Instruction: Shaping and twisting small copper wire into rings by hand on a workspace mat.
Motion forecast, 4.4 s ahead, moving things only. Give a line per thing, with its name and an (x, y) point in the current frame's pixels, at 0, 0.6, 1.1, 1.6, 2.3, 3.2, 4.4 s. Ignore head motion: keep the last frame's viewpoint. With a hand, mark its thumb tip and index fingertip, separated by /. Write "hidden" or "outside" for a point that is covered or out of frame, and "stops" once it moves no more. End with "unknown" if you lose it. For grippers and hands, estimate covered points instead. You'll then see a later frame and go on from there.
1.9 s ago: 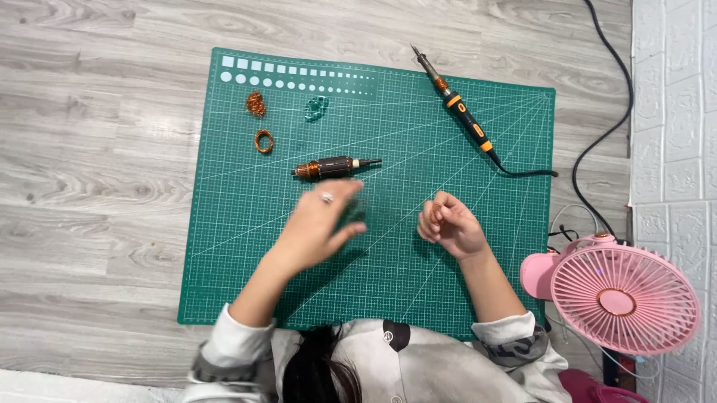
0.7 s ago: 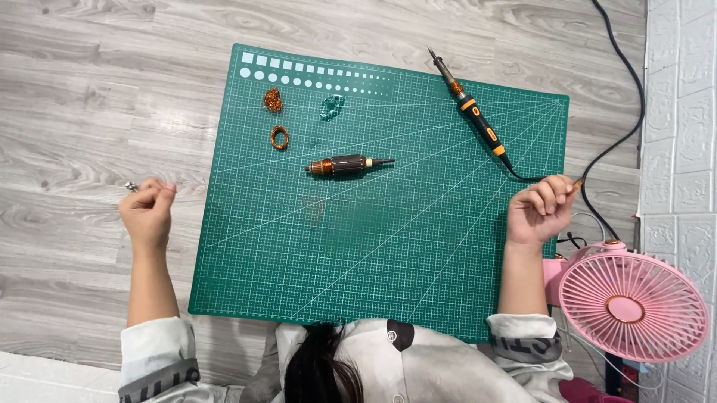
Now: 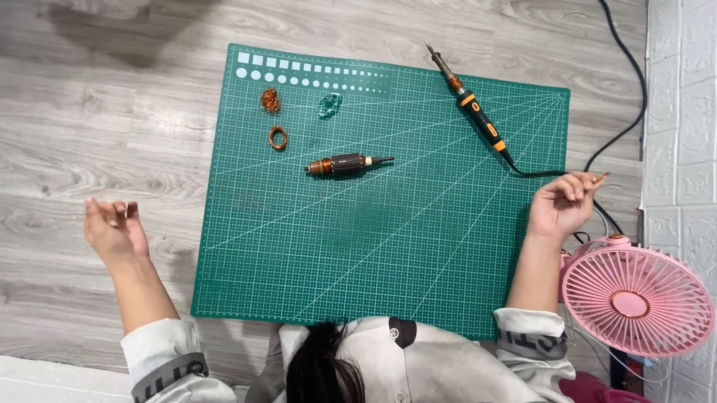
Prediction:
small copper wire coil: (599, 179) (517, 207) (440, 208) (455, 199) (467, 200) (461, 213) (462, 212)
left hand: (83, 200)/(101, 215) (97, 177)/(97, 174) (438, 216)/(431, 205) (447, 200)/(448, 200) (461, 199)/(463, 196) (455, 206)/(455, 203) (452, 207)/(454, 202)
right hand: (597, 182)/(601, 177) (517, 206)/(511, 203) (437, 217)/(432, 226) (452, 203)/(457, 207) (465, 224)/(467, 217) (456, 244)/(457, 232) (455, 246)/(458, 228)

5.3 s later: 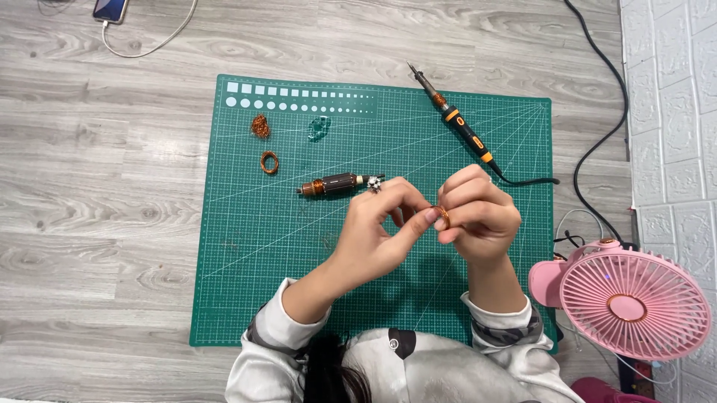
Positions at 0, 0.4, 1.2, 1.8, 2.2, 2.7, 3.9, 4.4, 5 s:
small copper wire coil: (443, 216) (448, 218) (446, 222) (446, 213) (439, 215) (439, 217) (449, 205) (459, 200) (444, 231)
left hand: (433, 210)/(431, 215) (438, 214)/(433, 224) (442, 215)/(443, 222) (431, 217)/(431, 224) (427, 221)/(425, 226) (427, 222)/(427, 230) (436, 211)/(434, 216) (435, 212)/(439, 211) (424, 226)/(419, 227)
right hand: (434, 239)/(436, 225) (434, 236)/(441, 221) (433, 249)/(441, 234) (437, 229)/(443, 226) (438, 229)/(441, 223) (436, 233)/(440, 226) (447, 223)/(448, 220) (468, 213)/(463, 212) (453, 238)/(451, 242)

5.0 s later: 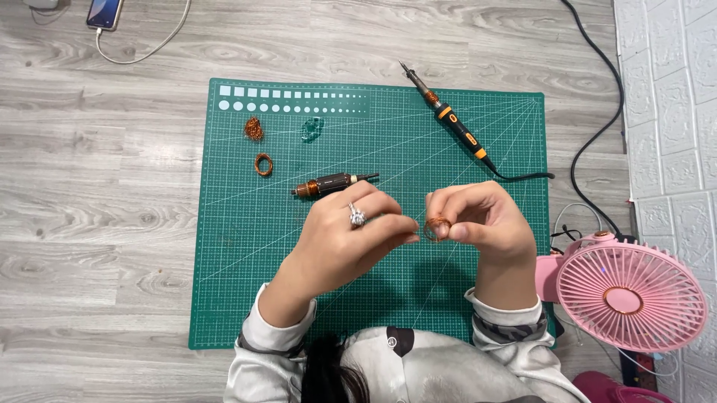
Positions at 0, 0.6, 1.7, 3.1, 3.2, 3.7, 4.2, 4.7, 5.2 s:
small copper wire coil: (437, 228) (429, 232) (441, 226) (444, 216) (453, 208) (465, 221) (444, 227) stops
left hand: (417, 224)/(411, 225) (421, 226)/(420, 223) (431, 224)/(436, 201) (439, 222)/(441, 216) (445, 232)/(447, 208) (439, 227)/(437, 213) (436, 237)/(438, 223) (437, 247)/(436, 237) (442, 237)/(440, 232)
right hand: (446, 236)/(445, 239) (431, 242)/(435, 248) (454, 237)/(447, 245) (452, 237)/(445, 236) (462, 226)/(453, 226) (483, 226)/(471, 236) (457, 230)/(453, 240) (461, 229)/(450, 237) (457, 249)/(450, 239)

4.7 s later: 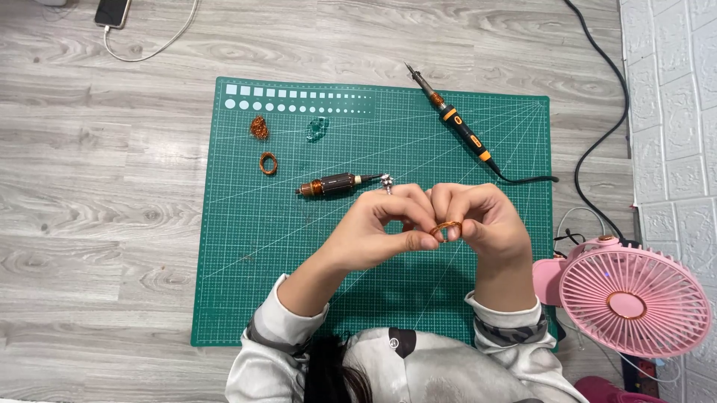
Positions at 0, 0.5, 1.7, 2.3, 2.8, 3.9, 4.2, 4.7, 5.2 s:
small copper wire coil: (446, 229) (450, 227) (435, 220) (421, 220) (426, 218) (410, 193) (423, 198) (419, 196) (417, 193)
left hand: (439, 247)/(438, 237) (444, 237)/(442, 232) (421, 215)/(437, 217) (409, 208)/(416, 212) (409, 214)/(416, 208) (400, 185)/(402, 181) (418, 184)/(416, 192) (405, 188)/(410, 193) (407, 183)/(412, 185)
right hand: (463, 229)/(453, 238) (459, 249)/(452, 239) (430, 230)/(433, 238) (422, 234)/(423, 233) (424, 227)/(427, 231) (423, 196)/(418, 201) (426, 195)/(422, 200) (423, 199)/(421, 203) (412, 200)/(416, 205)

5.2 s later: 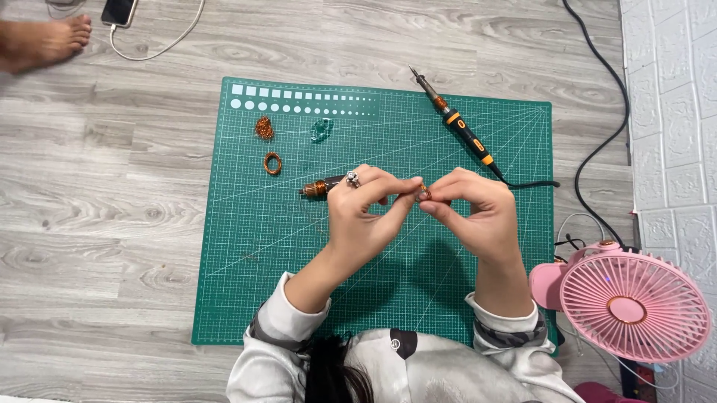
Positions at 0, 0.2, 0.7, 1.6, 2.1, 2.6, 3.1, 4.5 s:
small copper wire coil: (423, 194) (430, 183) (421, 187) (425, 207) (430, 206) (431, 211) (433, 211) (454, 194)
left hand: (415, 183)/(419, 185) (420, 181)/(422, 184) (409, 175)/(419, 179) (419, 199)/(423, 195) (421, 204)/(425, 197) (422, 206)/(424, 202) (426, 210)/(427, 205) (438, 209)/(426, 221)
right hand: (419, 200)/(423, 206) (429, 184)/(431, 186) (421, 187)/(421, 191) (418, 219)/(422, 220) (427, 215)/(433, 223) (445, 225)/(433, 225) (423, 234)/(430, 229) (469, 203)/(465, 207)

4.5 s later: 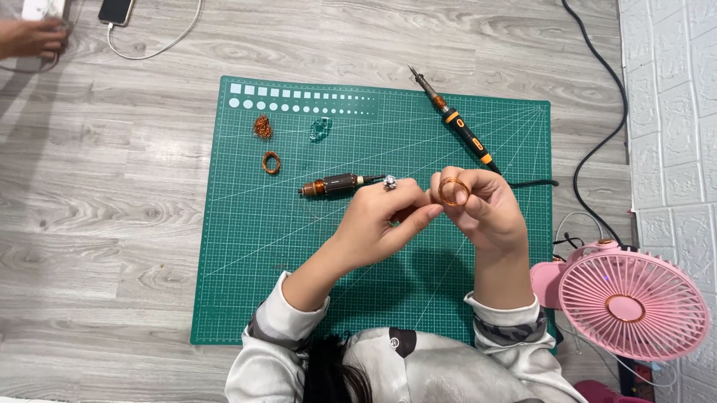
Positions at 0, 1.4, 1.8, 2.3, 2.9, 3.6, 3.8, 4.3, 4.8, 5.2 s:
small copper wire coil: (453, 191) (438, 196) (428, 210) (433, 200) (436, 192) (439, 190) (434, 198) (436, 198) (440, 210) (440, 211)
left hand: (436, 207)/(425, 219) (410, 199)/(414, 211) (409, 215)/(411, 212) (402, 208)/(408, 209) (407, 197)/(412, 194) (421, 204)/(425, 199) (425, 204)/(428, 197) (426, 202)/(434, 203) (424, 203)/(429, 218) (423, 204)/(425, 219)
right hand: (468, 200)/(463, 205) (455, 195)/(450, 206) (447, 199)/(441, 214) (448, 194)/(441, 204) (453, 187)/(447, 196) (450, 188)/(443, 194) (446, 195)/(443, 205) (445, 198)/(443, 206) (450, 205)/(448, 218) (449, 209)/(450, 223)

